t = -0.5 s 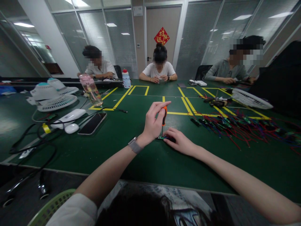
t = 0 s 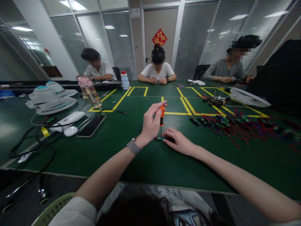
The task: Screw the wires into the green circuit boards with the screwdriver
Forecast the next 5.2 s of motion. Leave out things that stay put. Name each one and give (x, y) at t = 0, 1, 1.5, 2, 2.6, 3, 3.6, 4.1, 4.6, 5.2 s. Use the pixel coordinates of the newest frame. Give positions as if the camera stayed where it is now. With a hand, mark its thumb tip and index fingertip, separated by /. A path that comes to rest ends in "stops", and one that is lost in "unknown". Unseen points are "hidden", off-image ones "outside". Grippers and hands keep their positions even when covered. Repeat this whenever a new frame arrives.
left hand: (162, 109)/(169, 103) (164, 110)/(170, 104) stops

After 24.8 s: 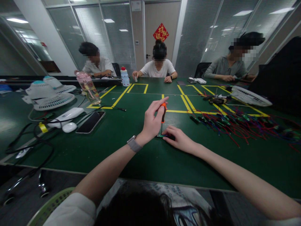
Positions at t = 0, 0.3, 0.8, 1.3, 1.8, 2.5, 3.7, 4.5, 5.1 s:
orange and black screwdriver: (163, 117) (162, 117) (163, 117) (162, 117) (162, 116) (165, 117) (150, 128) stops
left hand: (164, 106)/(170, 99) (170, 109)/(171, 103) (165, 106)/(170, 100) (164, 105)/(170, 99) (165, 106)/(168, 99) (167, 107)/(171, 98) (164, 135)/(162, 132) (164, 137)/(161, 133) (161, 131)/(160, 131)

